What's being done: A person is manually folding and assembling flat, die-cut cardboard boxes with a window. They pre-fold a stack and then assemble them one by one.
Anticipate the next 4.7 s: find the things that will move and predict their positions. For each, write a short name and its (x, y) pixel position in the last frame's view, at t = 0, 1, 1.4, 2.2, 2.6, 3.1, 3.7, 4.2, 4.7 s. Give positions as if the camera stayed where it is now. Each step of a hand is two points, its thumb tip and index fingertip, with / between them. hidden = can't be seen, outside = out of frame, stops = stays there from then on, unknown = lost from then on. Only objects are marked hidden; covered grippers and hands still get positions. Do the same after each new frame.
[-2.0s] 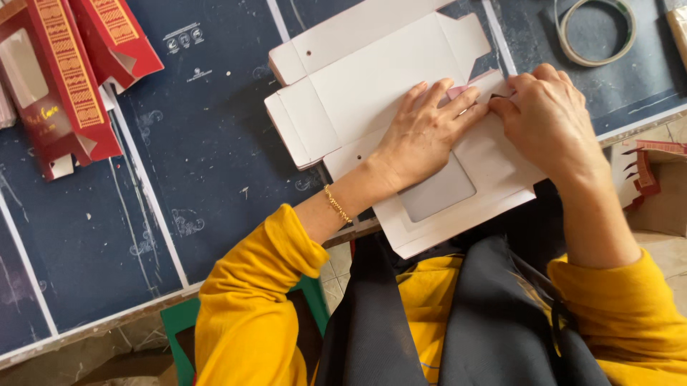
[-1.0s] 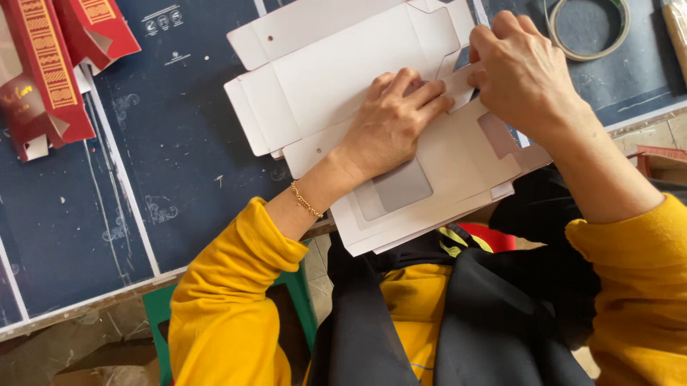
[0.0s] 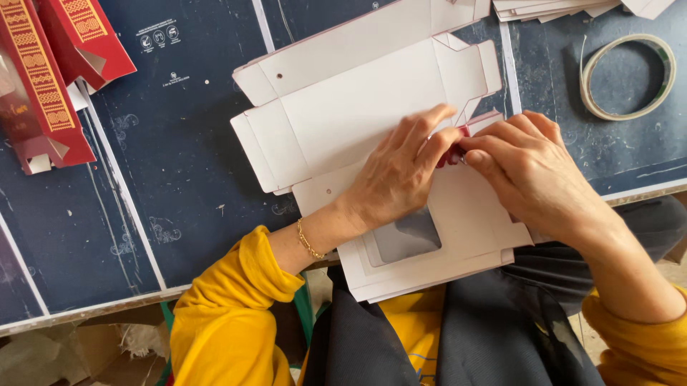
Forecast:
left hand: (443, 149)/(462, 132) (445, 148)/(458, 154) (445, 170)/(465, 170) (450, 164)/(448, 177) (451, 147)/(493, 123) (456, 141)/(475, 140) (440, 154)/(456, 162) (438, 155)/(450, 164) (431, 149)/(442, 156)
right hand: (475, 154)/(460, 147) (505, 137)/(508, 137) (515, 130)/(494, 125) (483, 147)/(457, 140) (512, 143)/(486, 144) (492, 128)/(508, 138) (479, 144)/(512, 132) (505, 143)/(482, 137) (483, 159)/(460, 152)

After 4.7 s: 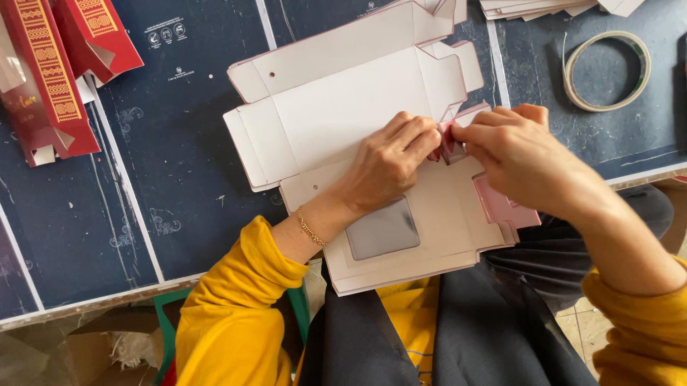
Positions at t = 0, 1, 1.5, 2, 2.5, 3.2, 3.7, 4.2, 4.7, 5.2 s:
stack of flat die-cut cardboard boxes with windows: (367, 145) (384, 140) (370, 148) (366, 148) (364, 148) (387, 134) (368, 147) (358, 149) (361, 151) (364, 151)
left hand: (424, 133)/(435, 140) (451, 134)/(461, 135) (429, 132)/(438, 143) (423, 132)/(433, 147) (414, 127)/(429, 138) (459, 124)/(476, 113) (434, 141)/(449, 128) (433, 139)/(452, 148) (440, 141)/(446, 157) (446, 152)/(445, 165)
right hand: (474, 147)/(452, 141) (492, 128)/(503, 123) (499, 124)/(503, 132) (494, 136)/(469, 130) (491, 162)/(446, 129) (493, 125)/(500, 113) (471, 126)/(505, 124) (500, 131)/(475, 121) (483, 140)/(465, 137) (478, 147)/(456, 149)

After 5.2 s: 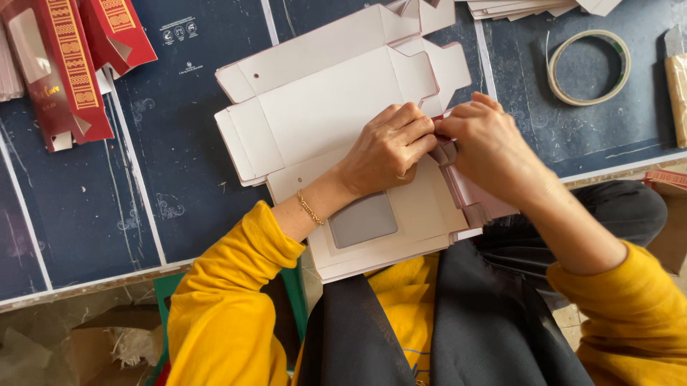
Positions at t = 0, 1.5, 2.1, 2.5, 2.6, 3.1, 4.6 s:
stack of flat die-cut cardboard boxes with windows: (354, 137) (342, 147) (340, 146) (339, 146) (339, 144) (362, 130) (342, 142)
left hand: (426, 133)/(428, 148) (404, 134)/(421, 142) (419, 129)/(423, 143) (416, 127)/(421, 137) (415, 127)/(420, 139) (445, 109)/(477, 100) (426, 130)/(428, 129)
right hand: (463, 135)/(443, 137) (484, 126)/(476, 116) (445, 136)/(466, 115) (462, 145)/(432, 125) (471, 153)/(435, 129) (485, 129)/(467, 135) (477, 126)/(456, 124)

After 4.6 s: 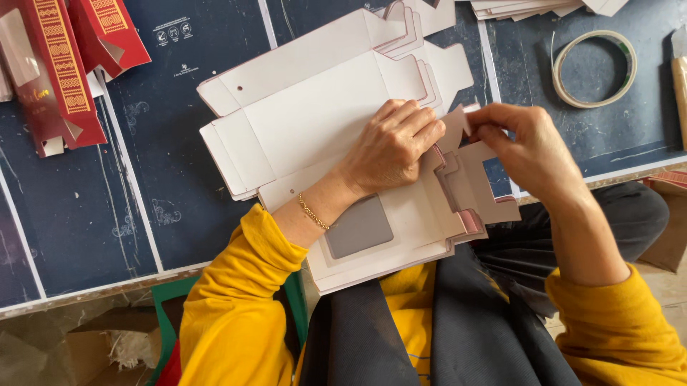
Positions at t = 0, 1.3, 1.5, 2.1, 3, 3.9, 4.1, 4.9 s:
stack of flat die-cut cardboard boxes with windows: (346, 146) (373, 130) (354, 138) (347, 140) (346, 138) (366, 129) (365, 129) (339, 142)
left hand: (432, 135)/(434, 133) (464, 118)/(470, 119) (431, 128)/(445, 125) (425, 125)/(441, 120) (428, 123)/(436, 123) (460, 111)/(466, 111) (453, 116)/(459, 118) (424, 122)/(430, 129)
right hand: (483, 130)/(462, 127) (497, 143)/(471, 128) (505, 140)/(472, 119) (464, 126)/(468, 110) (477, 138)/(450, 123) (495, 142)/(477, 130) (494, 144)/(479, 134) (455, 143)/(463, 124)

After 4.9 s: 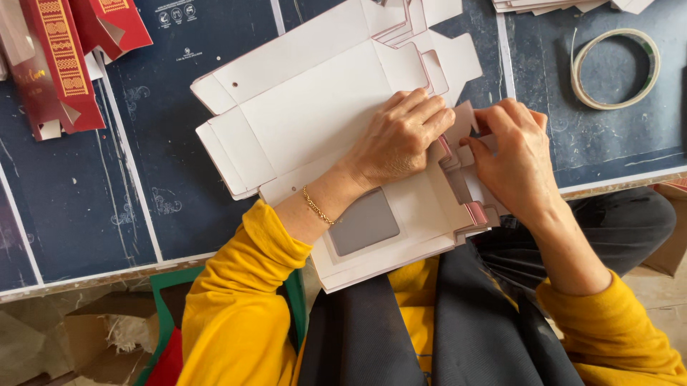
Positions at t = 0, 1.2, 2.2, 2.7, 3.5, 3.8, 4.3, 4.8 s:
stack of flat die-cut cardboard boxes with windows: (346, 137) (382, 129) (343, 147) (332, 146) (331, 146) (332, 145) (332, 143) (327, 147)
left hand: (436, 120)/(442, 127) (480, 121)/(491, 120) (449, 154)/(427, 133) (413, 129)/(429, 132) (424, 121)/(432, 124) (418, 125)/(434, 125) (420, 121)/(433, 123) (413, 125)/(424, 131)
right hand: (464, 142)/(475, 123) (504, 136)/(492, 142) (487, 110)/(503, 123) (482, 127)/(465, 120) (482, 135)/(457, 123) (490, 115)/(454, 106) (481, 116)/(452, 118) (497, 162)/(452, 124)

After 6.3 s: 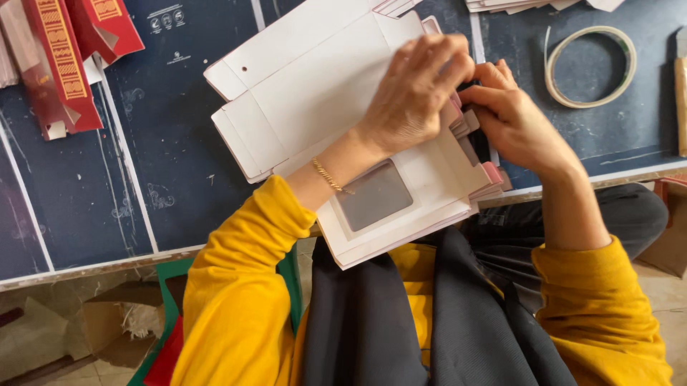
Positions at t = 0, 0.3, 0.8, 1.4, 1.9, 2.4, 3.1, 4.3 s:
stack of flat die-cut cardboard boxes with windows: (354, 120) (355, 119) (413, 94) (464, 73) (466, 143) (374, 140) (361, 136) (393, 175)
left hand: (431, 82)/(462, 75) (285, 49)/(278, 1) (296, 60)/(279, 33) (300, 102)/(242, 55) (262, 130)/(275, 110) (307, 77)/(291, 49) (349, 49)/(334, 32) (434, 152)/(448, 117)
right hand: (473, 106)/(457, 115) (520, 226)/(502, 230) (478, 215)/(479, 198) (575, 143)/(618, 96) (633, 152)/(667, 113) (499, 193)/(518, 147) (439, 161)/(442, 134) (465, 126)/(461, 92)

